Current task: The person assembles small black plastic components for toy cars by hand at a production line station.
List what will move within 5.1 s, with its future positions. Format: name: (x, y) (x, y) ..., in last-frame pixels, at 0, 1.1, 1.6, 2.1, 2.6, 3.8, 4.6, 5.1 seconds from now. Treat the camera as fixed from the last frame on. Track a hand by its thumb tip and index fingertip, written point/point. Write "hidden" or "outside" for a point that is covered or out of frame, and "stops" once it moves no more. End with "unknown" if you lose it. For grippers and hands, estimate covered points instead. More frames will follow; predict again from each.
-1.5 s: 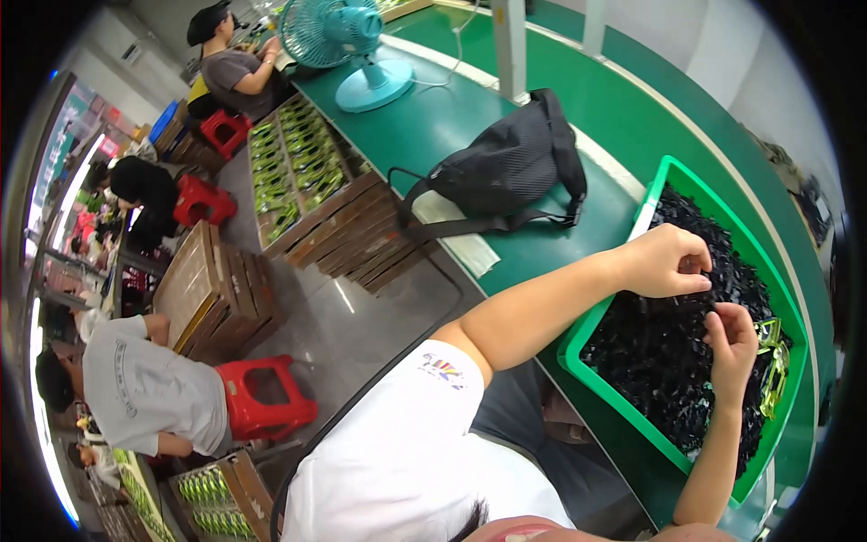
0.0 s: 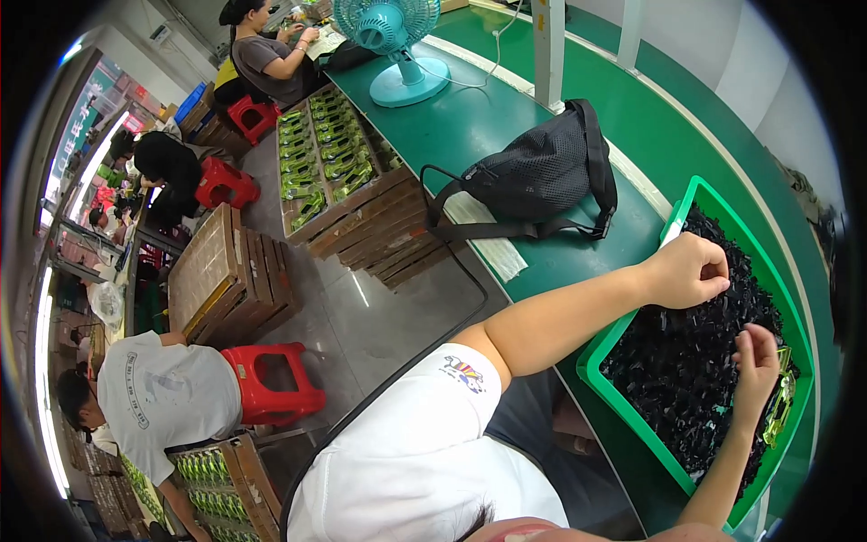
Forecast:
left hand: (718, 289)/(715, 283) (710, 293)/(709, 294) (699, 305)/(716, 293) (695, 305)/(713, 295) (666, 331)/(679, 325) (699, 275)/(701, 272) (702, 284)/(705, 282) (701, 286)/(703, 283)
right hand: (737, 336)/(741, 327) (729, 338)/(730, 333) (732, 345)/(736, 326) (732, 344)/(737, 324) (734, 344)/(738, 325) (734, 505)/(719, 505) (697, 528)/(694, 519) (728, 536)/(732, 525)

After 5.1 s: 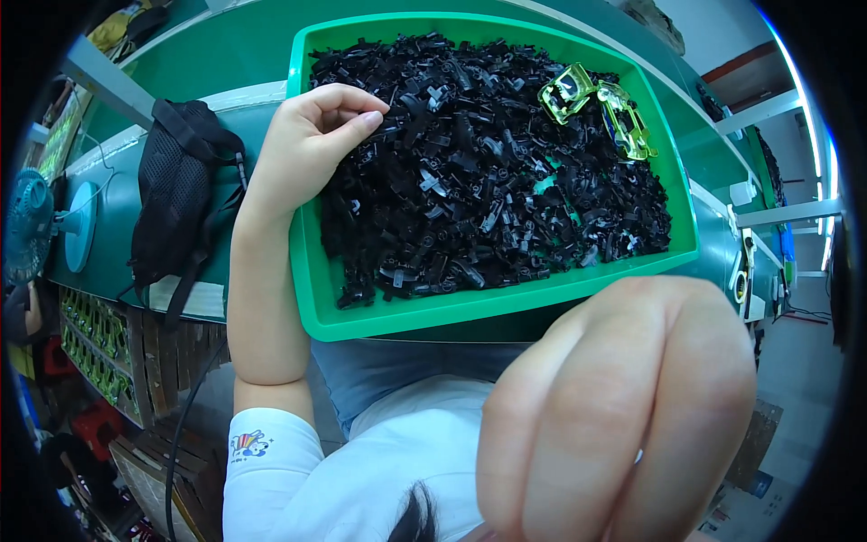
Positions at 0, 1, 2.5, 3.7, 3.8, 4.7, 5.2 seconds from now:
left hand: (376, 117)/(381, 110) (380, 116)/(392, 105) (394, 128)/(400, 117) (383, 99)/(396, 94) (386, 102)/(400, 94) (361, 84)/(358, 69) (362, 94)/(364, 90)
right hand: (663, 469)/(657, 450) (428, 131)/(412, 96) (416, 135)/(417, 105) (407, 125)/(406, 104) (413, 117)/(411, 100) (477, 68)/(480, 44) (520, 92)/(523, 77)

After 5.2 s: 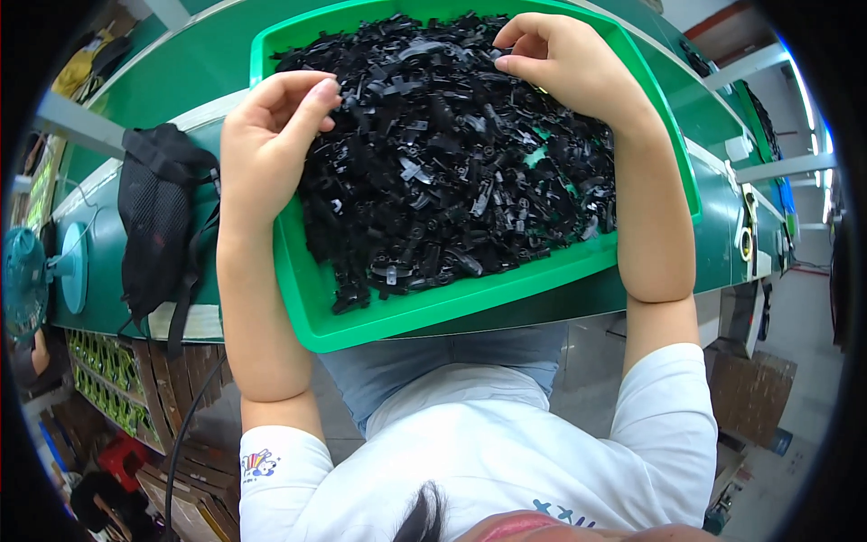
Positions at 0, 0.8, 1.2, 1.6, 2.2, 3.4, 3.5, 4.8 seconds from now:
small black plastic car part: hidden hidden (454, 160) (401, 116) (365, 86) hidden hidden hidden
small black plastic car part: hidden hidden hidden (426, 111) (440, 91) (398, 112) (397, 112) (398, 67)
left hand: (329, 87)/(332, 82) (339, 92)/(341, 86) (343, 92)/(344, 90) (394, 141)/(384, 111) (350, 102)/(346, 84) (396, 142)/(379, 132) (396, 141)/(378, 132) (383, 132)/(368, 109)
right hand: (501, 64)/(503, 47) (493, 172)/(477, 130) (475, 177)/(458, 151) (412, 143)/(394, 102) (420, 126)/(402, 76) (411, 105)/(377, 89) (410, 105)/(374, 88) (414, 86)/(410, 51)

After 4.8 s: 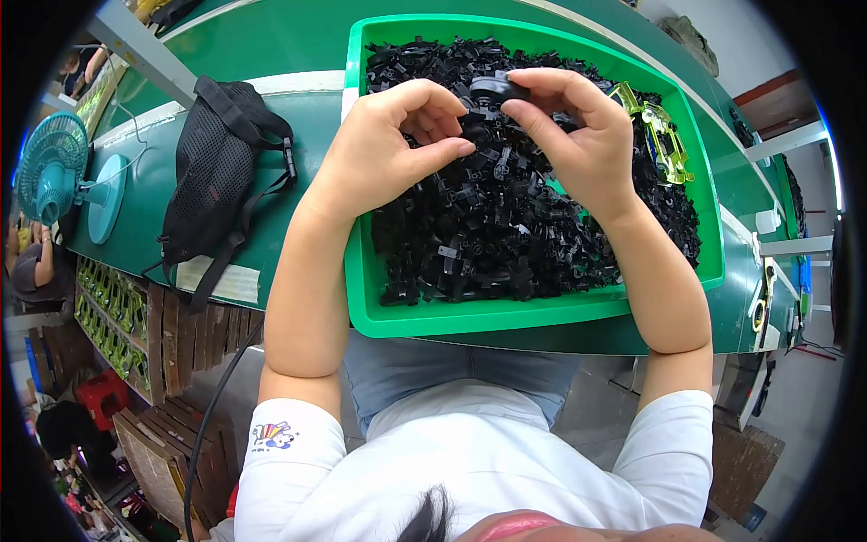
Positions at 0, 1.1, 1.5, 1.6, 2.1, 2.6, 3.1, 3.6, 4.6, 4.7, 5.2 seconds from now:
small black plastic car part: hidden hidden hidden hidden hidden (476, 132) (476, 114) hidden hidden hidden hidden
small black plastic car part: hidden hidden hidden hidden hidden hidden hidden (497, 131) (481, 117) (476, 111) (459, 108)
left hand: (465, 143)/(456, 119) (428, 114)/(434, 107) (440, 120)/(440, 115) (446, 121)/(444, 116) (445, 123)/(438, 119) (448, 134)/(456, 112) (453, 124)/(457, 102) (414, 76)/(422, 73) (451, 118)/(453, 117) (448, 113)/(451, 114) (429, 88)/(434, 102)
right hand: (505, 109)/(506, 77) (560, 205)/(568, 176) (561, 252)/(530, 198) (566, 252)/(533, 197) (542, 221)/(518, 194) (478, 162)/(459, 134) (472, 160)/(459, 125) (484, 148)/(483, 120) (492, 124)/(490, 104) (492, 127)/(486, 102) (478, 138)/(479, 99)

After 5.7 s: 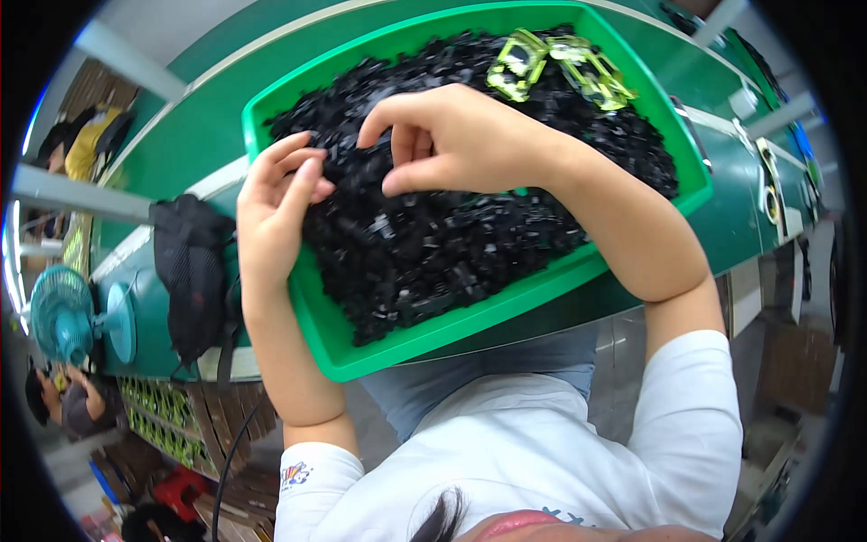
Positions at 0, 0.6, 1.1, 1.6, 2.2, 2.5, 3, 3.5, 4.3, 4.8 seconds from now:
small black plastic car part: hidden hidden hidden hidden hidden (571, 196) (562, 183) (554, 158) hidden hidden
left hand: (306, 161)/(311, 140) (297, 166)/(309, 152) (547, 136)/(545, 117) (533, 212)/(552, 186) (469, 144)/(471, 133) (473, 135)/(470, 125) (484, 137)/(479, 127) (466, 131)/(463, 122) (468, 155)/(477, 146) (463, 199)/(445, 191)
right hand: (392, 176)/(380, 146) (576, 108)/(581, 71) (578, 98)/(585, 74) (581, 99)/(588, 86) (591, 138)/(584, 128) (587, 201)/(573, 177) (585, 183)/(583, 172) (580, 158)/(583, 144) (564, 187)/(567, 169) (590, 181)/(578, 171)

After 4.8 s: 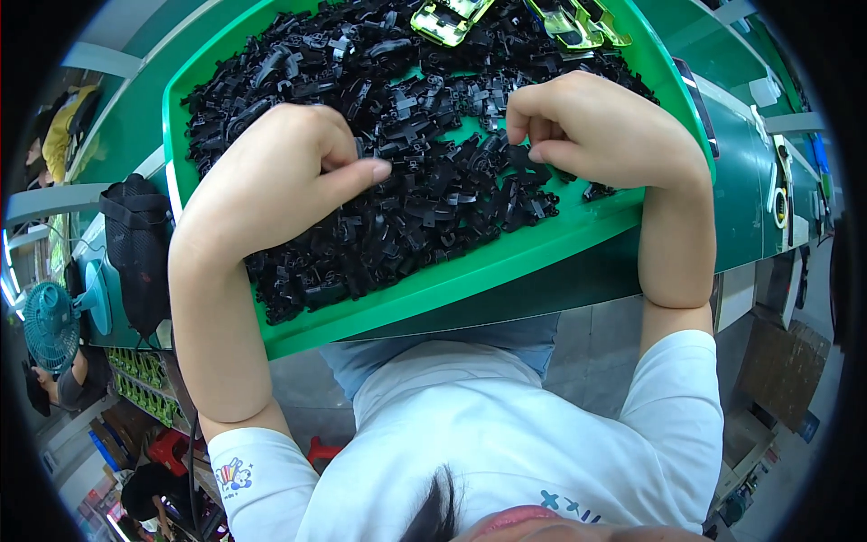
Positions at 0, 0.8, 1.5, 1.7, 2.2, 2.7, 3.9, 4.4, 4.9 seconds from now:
small black plastic car part: (526, 159) (497, 128) (288, 62) hidden hidden hidden hidden hidden hidden
small black plastic car part: hidden hidden hidden hidden hidden hidden (519, 197) (487, 118) (479, 108)
left hand: (363, 175)/(345, 164) (477, 159)/(481, 109) (307, 73)/(284, 52) (298, 90)/(276, 63) (334, 71)/(300, 63) (469, 168)/(478, 97) (356, 113)/(329, 57) (456, 160)/(446, 109) (442, 140)/(436, 107)
right hand: (538, 148)/(523, 135) (504, 92)/(476, 97) (514, 91)/(498, 84) (509, 122)/(492, 106) (510, 166)/(497, 141) (501, 122)/(499, 93) (528, 214)/(523, 176) (516, 133)/(489, 73) (512, 122)/(489, 60)

